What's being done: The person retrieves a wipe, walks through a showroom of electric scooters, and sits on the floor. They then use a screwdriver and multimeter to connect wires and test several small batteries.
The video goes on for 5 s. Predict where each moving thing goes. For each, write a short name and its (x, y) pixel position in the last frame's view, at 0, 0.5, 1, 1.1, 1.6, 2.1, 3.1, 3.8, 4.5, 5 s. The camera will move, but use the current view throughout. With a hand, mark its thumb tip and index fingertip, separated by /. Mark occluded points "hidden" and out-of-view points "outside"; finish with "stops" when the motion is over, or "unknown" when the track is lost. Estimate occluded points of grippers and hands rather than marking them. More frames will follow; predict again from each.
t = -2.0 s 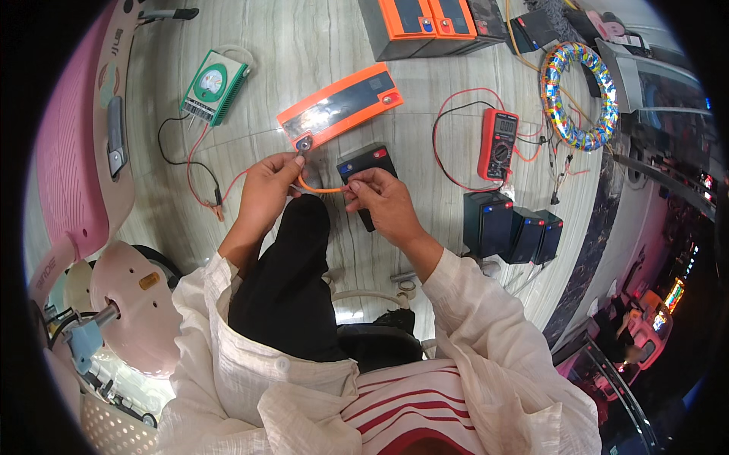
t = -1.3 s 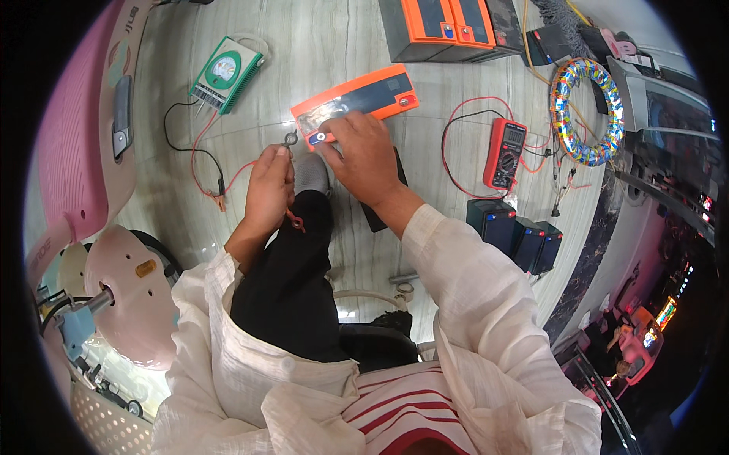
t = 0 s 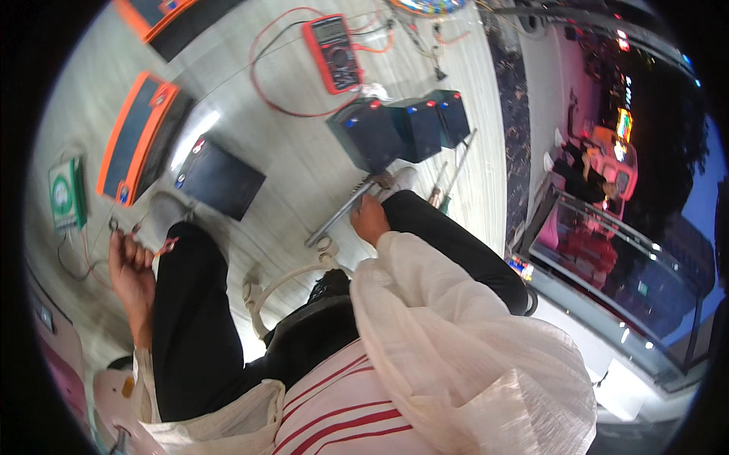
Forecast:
short orange wire with ring terminals: (157, 251) (141, 254) (149, 248) (155, 236) (159, 225) (148, 233) (150, 230) stops
brown-handled screwdriver: (435, 193) (440, 190) (425, 193) (446, 188) (491, 97) (68, 305) (72, 297) (70, 303) (54, 329) (56, 309)
left hand: (114, 234)/(122, 244) (100, 235)/(108, 233) (103, 216)/(112, 223) (117, 198)/(125, 205) (123, 202)/(135, 196) (120, 214)/(133, 196) (119, 213)/(132, 195) (121, 210)/(134, 193) stops
right hand: (355, 209)/(362, 201) (430, 195)/(433, 196) (413, 209)/(413, 209) (435, 196)/(433, 195) (483, 111)/(494, 90) (123, 245)/(103, 213) (117, 237)/(102, 203) (112, 242)/(96, 209) (79, 253)/(75, 223) (95, 231)/(76, 209)

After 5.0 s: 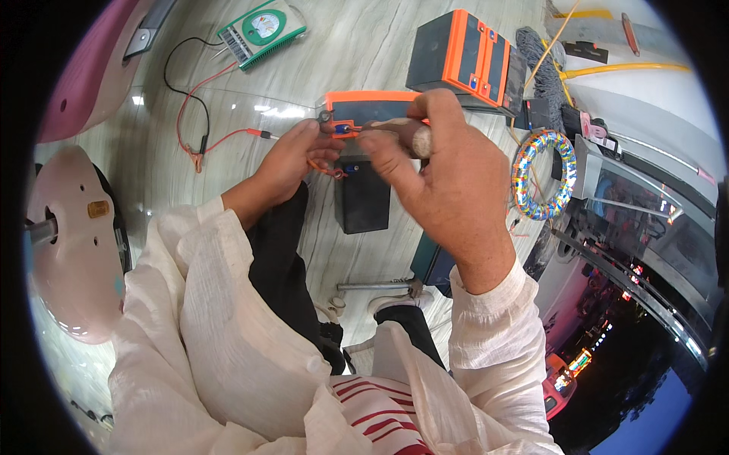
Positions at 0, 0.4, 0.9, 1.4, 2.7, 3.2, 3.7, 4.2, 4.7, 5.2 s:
short orange wire with ring terminals: (313, 164) (313, 170) (316, 171) (305, 201) (319, 186) stops
left hand: (313, 122)/(333, 129) (312, 131)/(333, 138) (314, 133)/(334, 138) (319, 137)/(328, 150) (321, 136)/(334, 148) stops
right hand: (398, 148)/(417, 122) (385, 146)/(414, 127) (386, 139)/(401, 111) (385, 136)/(406, 107) (394, 135)/(415, 117) (400, 142)/(416, 111) (393, 144)/(419, 117) (405, 149)/(426, 124) (404, 146)/(424, 114) (408, 152)/(430, 120)

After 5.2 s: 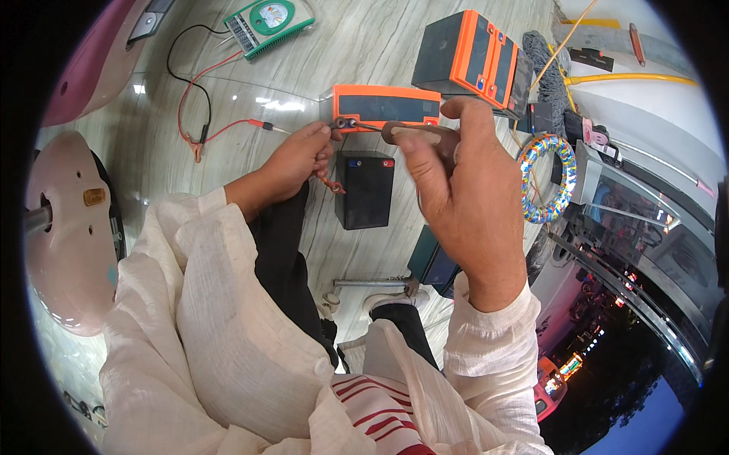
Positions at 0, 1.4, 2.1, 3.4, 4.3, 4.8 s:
short orange wire with ring terminals: (322, 179) (326, 168) (323, 167) (335, 169) (332, 165) (329, 164)
right hand: (418, 149)/(441, 117) (406, 156)/(443, 118) (433, 176)/(427, 144) (428, 175)/(426, 140) (409, 150)/(426, 120) (411, 149)/(427, 121)

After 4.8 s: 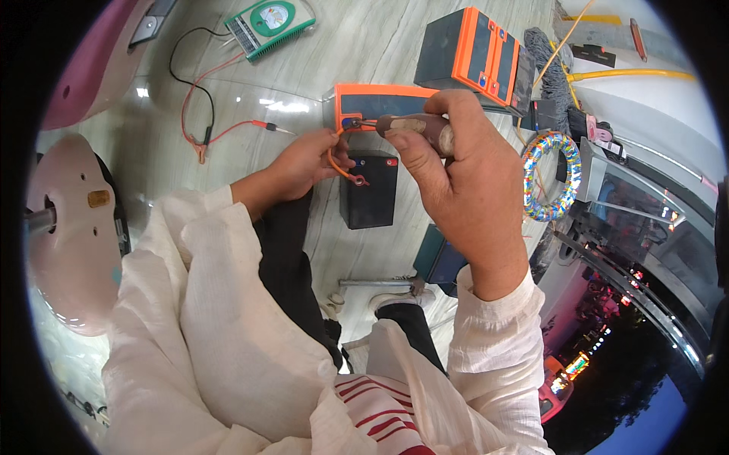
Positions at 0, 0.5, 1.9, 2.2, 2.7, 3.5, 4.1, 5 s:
short orange wire with ring terminals: (334, 163) (352, 173) (352, 173) (352, 173) (352, 173) (352, 173) (352, 173) (340, 159)
brown-handled screwdriver: (412, 130) (426, 111) (394, 73) (398, 89) (395, 74) (394, 83) (390, 79) (385, 112)
left hand: (334, 134)/(346, 145) (412, 121)/(422, 77) (411, 80)/(412, 35) (433, 94)/(422, 45) (419, 79)/(420, 38) (406, 94)/(408, 57) (412, 86)/(392, 42) (356, 127)/(358, 93)
right hand: (414, 144)/(429, 115) (390, 124)/(436, 114) (506, 396)/(514, 382) (505, 399)/(511, 385) (499, 396)/(505, 379) (484, 387)/(494, 371) (480, 383)/(490, 368) (402, 128)/(432, 125)

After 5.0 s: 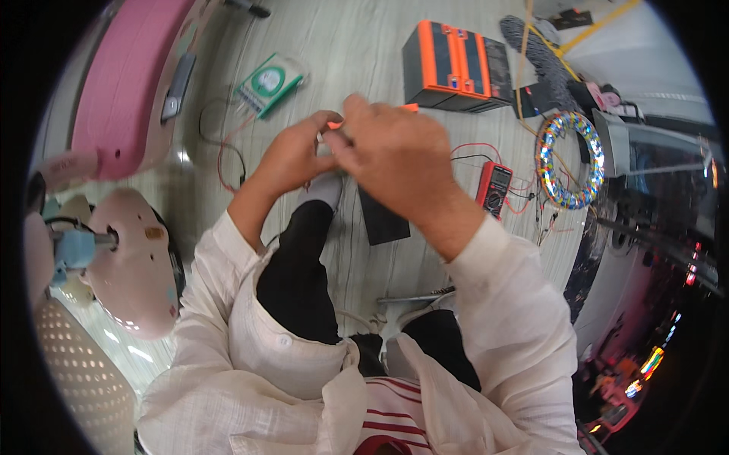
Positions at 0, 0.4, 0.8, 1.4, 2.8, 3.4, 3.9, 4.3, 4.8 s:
short orange wire with ring terminals: (371, 234) (339, 182) (346, 192) (361, 198) (345, 178) (348, 177) (346, 177) (345, 175) hidden
brown-handled screwdriver: (327, 134) (338, 138) (338, 137) (346, 134) (318, 128) (317, 126) (325, 112) (329, 110) hidden
single orange-topped battery: (406, 109) (406, 109) (406, 109) (337, 141) (379, 136) stops
left hand: (340, 154)/(336, 127) (341, 172)/(347, 177) (345, 166)/(354, 180) (358, 190)/(372, 183) (346, 165)/(357, 171) (348, 165)/(357, 171) (348, 166)/(358, 171) (348, 165)/(358, 169) (344, 169)/(354, 160)
right hand: (345, 141)/(365, 132) (337, 152)/(350, 132) (345, 146)/(357, 125) (346, 144)/(356, 123) (318, 139)/(347, 117) (320, 135)/(341, 111) (319, 124)/(343, 106) (316, 120)/(342, 110) (312, 126)/(339, 116)

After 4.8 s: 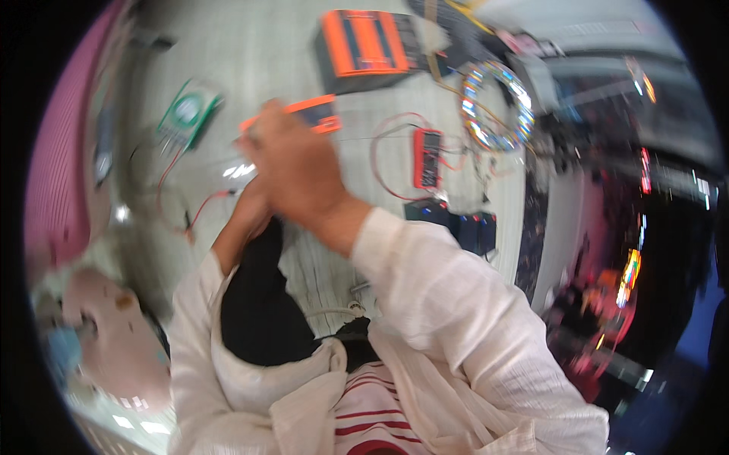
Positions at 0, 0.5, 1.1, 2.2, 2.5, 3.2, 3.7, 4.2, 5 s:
brown-handled screwdriver: hidden hidden hidden (486, 287) (403, 288) (384, 263) stops
left hand: (277, 176)/(284, 164) (262, 183)/(268, 172) (255, 187)/(260, 178) (267, 179)/(275, 180) (263, 179)/(271, 181) (263, 182)/(271, 183) (265, 185)/(271, 187) (270, 185)/(278, 189) (288, 181)/(291, 181)
right hand: (240, 145)/(264, 128) (225, 136)/(242, 118) (217, 139)/(234, 148) (453, 269)/(449, 271) (377, 276)/(377, 271) (389, 258)/(400, 256) (367, 254)/(382, 250) (374, 242)/(381, 231) (379, 241)/(379, 242)

